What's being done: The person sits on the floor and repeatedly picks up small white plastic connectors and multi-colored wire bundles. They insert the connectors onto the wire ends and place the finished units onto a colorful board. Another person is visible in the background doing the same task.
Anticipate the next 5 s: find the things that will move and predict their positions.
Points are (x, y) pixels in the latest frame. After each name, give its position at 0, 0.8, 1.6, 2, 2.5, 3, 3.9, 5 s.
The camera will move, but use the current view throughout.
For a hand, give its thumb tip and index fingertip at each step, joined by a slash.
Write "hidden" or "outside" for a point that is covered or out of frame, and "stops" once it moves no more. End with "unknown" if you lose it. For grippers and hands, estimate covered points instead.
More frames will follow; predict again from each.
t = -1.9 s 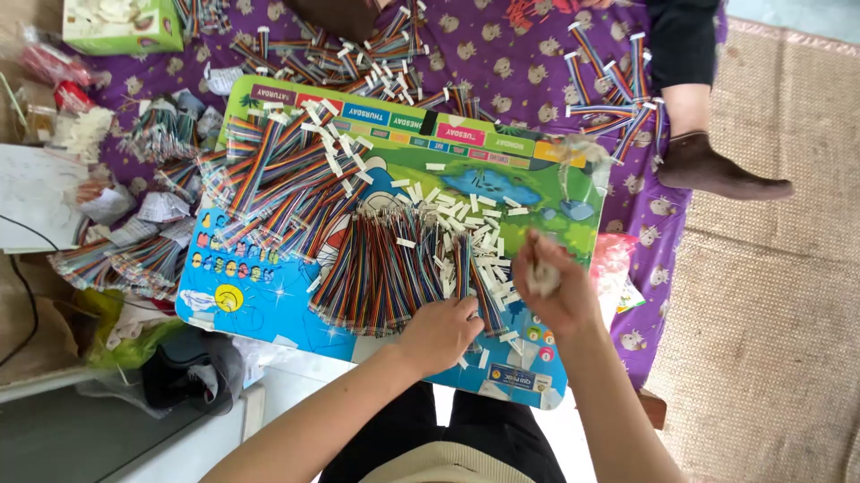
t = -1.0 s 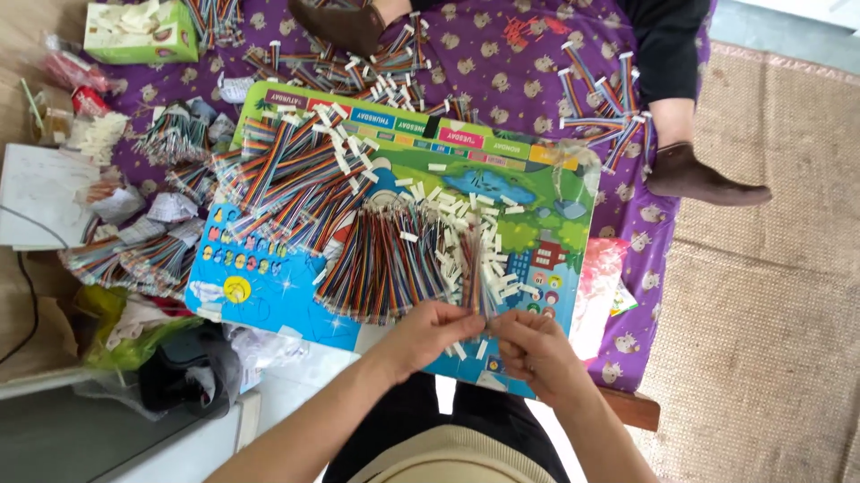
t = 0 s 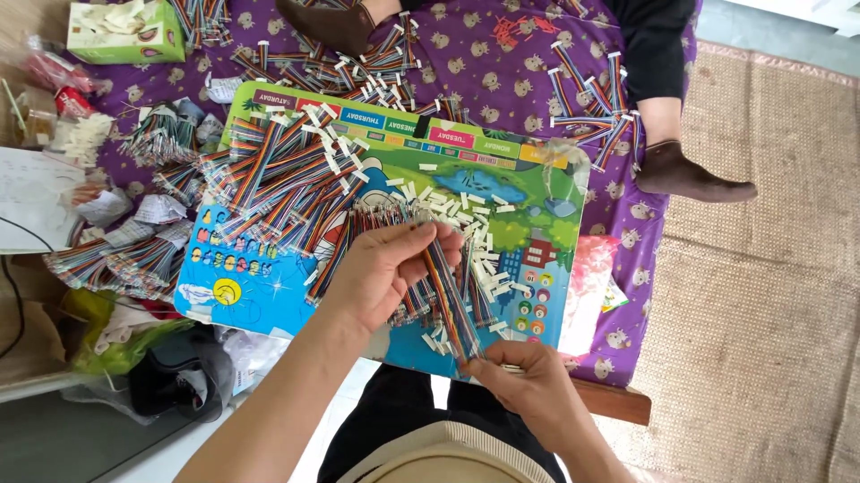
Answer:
rainbow ribbon cable: (447, 298) (446, 377) (429, 385) (427, 364) (428, 372) (423, 360) (410, 376) (386, 372)
handful of white connectors: hidden hidden hidden hidden (525, 357) (527, 363) (506, 360) (528, 360)
left hand: (433, 232)/(448, 228) (497, 328)/(481, 348) (491, 331)/(496, 340) (485, 321)/(496, 325) (483, 322)/(492, 333) (471, 316)/(483, 322) (470, 345)/(479, 356) (461, 365)/(453, 384)
right hand: (466, 362)/(487, 389) (490, 294)/(482, 323) (483, 305)/(475, 308) (496, 289)/(515, 334) (496, 295)/(519, 333) (509, 295)/(485, 313) (491, 325)/(469, 316) (490, 353)/(487, 342)

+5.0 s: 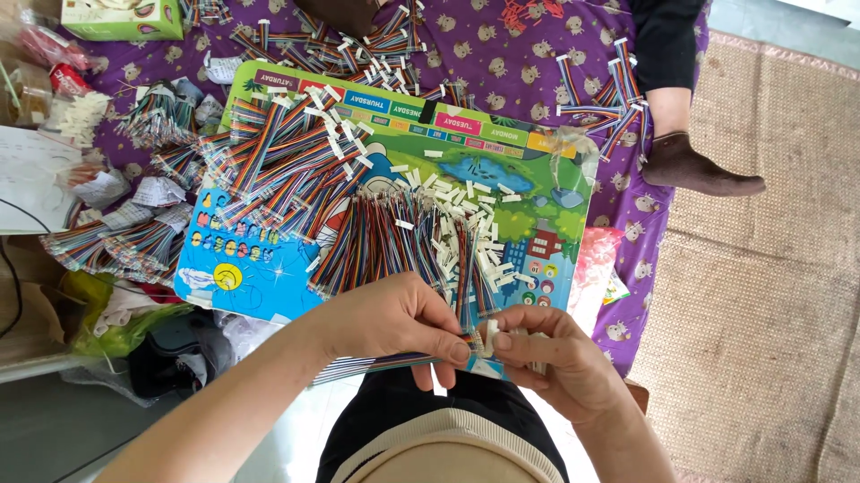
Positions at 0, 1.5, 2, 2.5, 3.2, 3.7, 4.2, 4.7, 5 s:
rainbow ribbon cable: (392, 361) (392, 357) (392, 358) (399, 350) (433, 318) (320, 198) stops
rainbow ribbon cable: hidden (463, 268) (463, 268) (463, 268) (463, 268) (463, 268) (449, 259) (422, 274) (413, 345)
handful of white connectors: (535, 352) (525, 344) (522, 340) (518, 344) (510, 327) hidden hidden hidden hidden
left hand: (469, 356)/(460, 374) (469, 353)/(455, 364) (469, 354)/(453, 365) (459, 345)/(442, 371) (456, 327)/(434, 348) (346, 196)/(341, 166) (456, 299)/(462, 314) (432, 225)/(448, 230) (475, 285)/(476, 303)
right hand: (496, 344)/(493, 333) (483, 344)/(486, 336) (483, 343)/(487, 334) (471, 343)/(475, 342) (471, 321)/(476, 318) (474, 314)/(480, 319) (458, 318)/(458, 318) (429, 347)/(446, 368) (512, 274)/(479, 279)

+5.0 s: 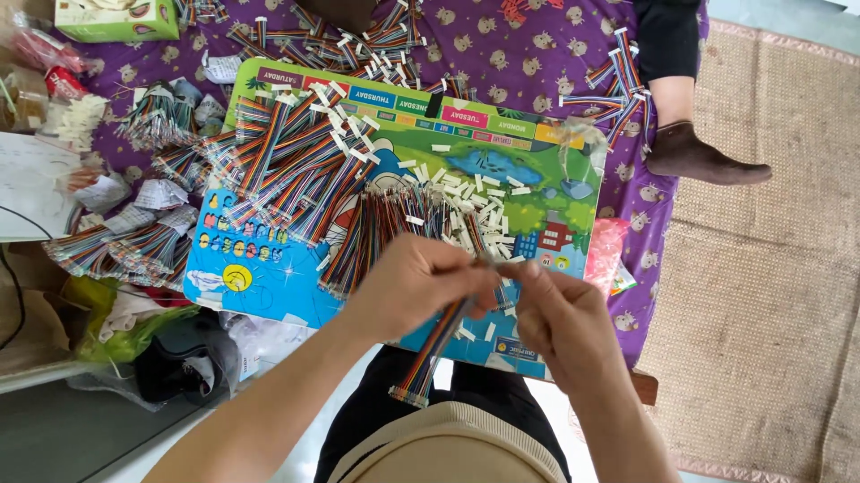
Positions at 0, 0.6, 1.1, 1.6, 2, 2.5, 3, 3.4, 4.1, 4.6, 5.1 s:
rainbow ribbon cable: (437, 342) (432, 355) (430, 369) (421, 358) (415, 348) (401, 377) (392, 376) (384, 376) (385, 377) (395, 373) (397, 364)
left hand: (497, 280)/(497, 298) (490, 311)/(490, 325) (488, 318)/(496, 326) (479, 314)/(487, 323) (469, 314)/(484, 325) (478, 372)/(480, 385) (470, 368)/(458, 385) (465, 364)/(451, 382) (463, 368)/(452, 384) (467, 361)/(455, 384) (453, 354)/(428, 383)
right hand: (531, 268)/(496, 274) (505, 273)/(525, 325) (503, 282)/(531, 331) (498, 286)/(480, 314) (508, 317)/(505, 304) (482, 342)/(464, 339) (498, 353)/(484, 341) (489, 358)/(477, 343) (480, 359)/(477, 352) (478, 348)/(479, 337) (464, 350)/(465, 345)

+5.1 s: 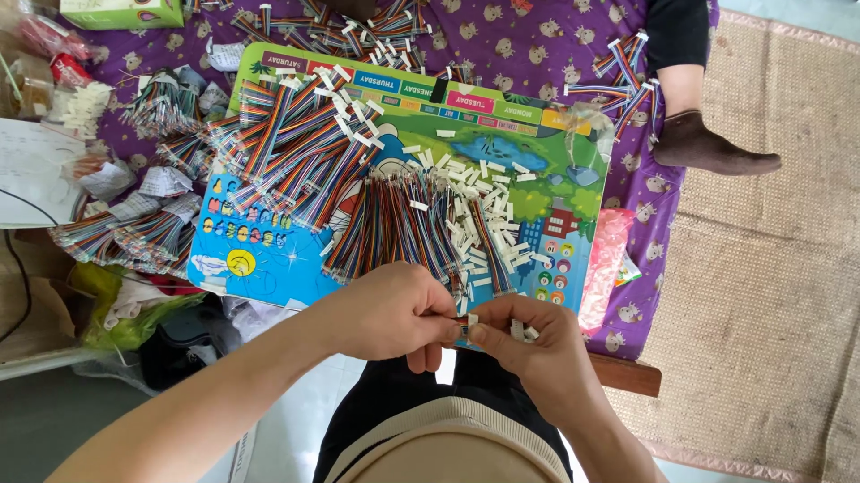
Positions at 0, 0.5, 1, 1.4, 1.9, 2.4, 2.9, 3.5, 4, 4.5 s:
rainbow ribbon cable: (403, 338) (436, 312) (432, 315) (347, 190) stops
rainbow ribbon cable: (488, 247) (488, 247) (488, 247) (488, 247) (473, 223) (452, 245) (452, 325) (439, 320) (421, 305) (420, 303)
left hand: (459, 332)/(434, 360) (462, 312)/(433, 327) (458, 311)/(436, 346) (381, 180)/(378, 151) (481, 268)/(494, 271) (451, 195)/(466, 199) (511, 298)/(511, 309) (497, 301)/(488, 318) (484, 280)/(492, 291) (481, 307)/(490, 321)
right hand: (470, 330)/(470, 326) (483, 306)/(483, 305) (464, 319)/(467, 317) (499, 285)/(520, 283) (481, 286)/(485, 294) (456, 327)/(482, 357) (517, 253)/(517, 288) (516, 257)/(531, 321) (524, 252)/(482, 244) (497, 305)/(480, 263)

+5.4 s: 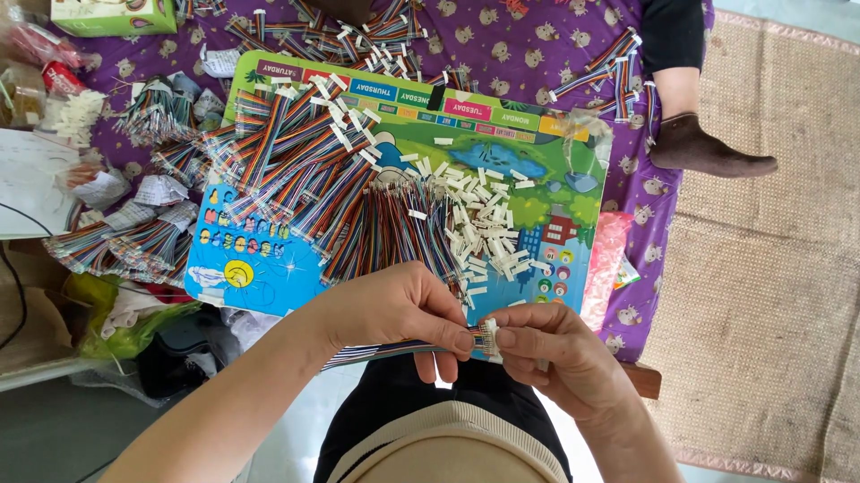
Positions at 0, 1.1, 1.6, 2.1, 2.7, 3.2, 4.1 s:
rainbow ribbon cable: (400, 349) (396, 350) (403, 345) (422, 334) (422, 331) (435, 326) (448, 336)
handful of white connectors: (540, 360) (532, 333) (535, 330) (533, 327) (520, 330) stops
left hand: (474, 346)/(467, 361) (471, 348)/(463, 358) (474, 337)/(476, 358) (480, 333)/(456, 359) (459, 332)/(443, 345) (464, 316)/(449, 345) (471, 326)/(432, 362)
right hand: (500, 339)/(487, 327) (491, 339)/(486, 331) (494, 327)/(493, 319) (493, 319)/(492, 311) (481, 324)/(479, 320) (492, 323)/(486, 312) (497, 331)/(486, 315)

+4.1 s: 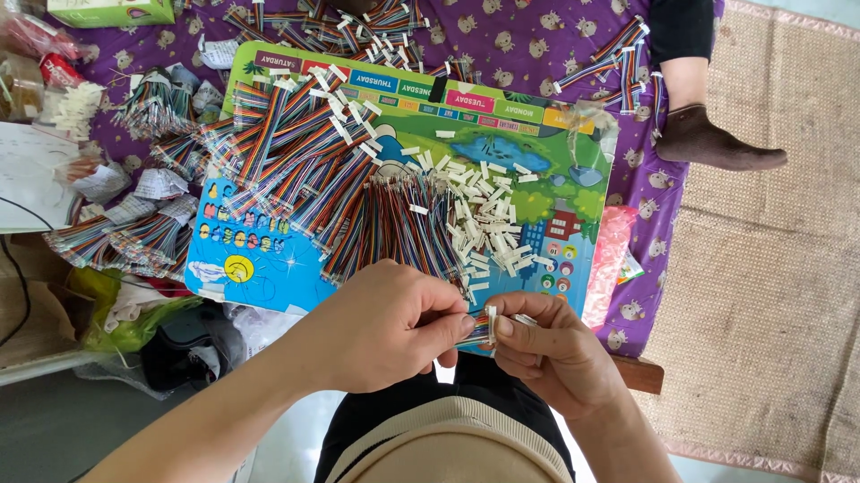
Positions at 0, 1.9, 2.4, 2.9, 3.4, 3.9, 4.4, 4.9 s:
rainbow ribbon cable: hidden hidden hidden (392, 247) (383, 267) (377, 313) (394, 279) (364, 369)
left hand: (473, 324)/(433, 361) (209, 282)/(202, 278) (334, 269)/(339, 265) (392, 282)/(391, 286) (390, 313)/(409, 307) (386, 291)/(407, 301) (417, 334)/(429, 337) (420, 312)/(426, 324)

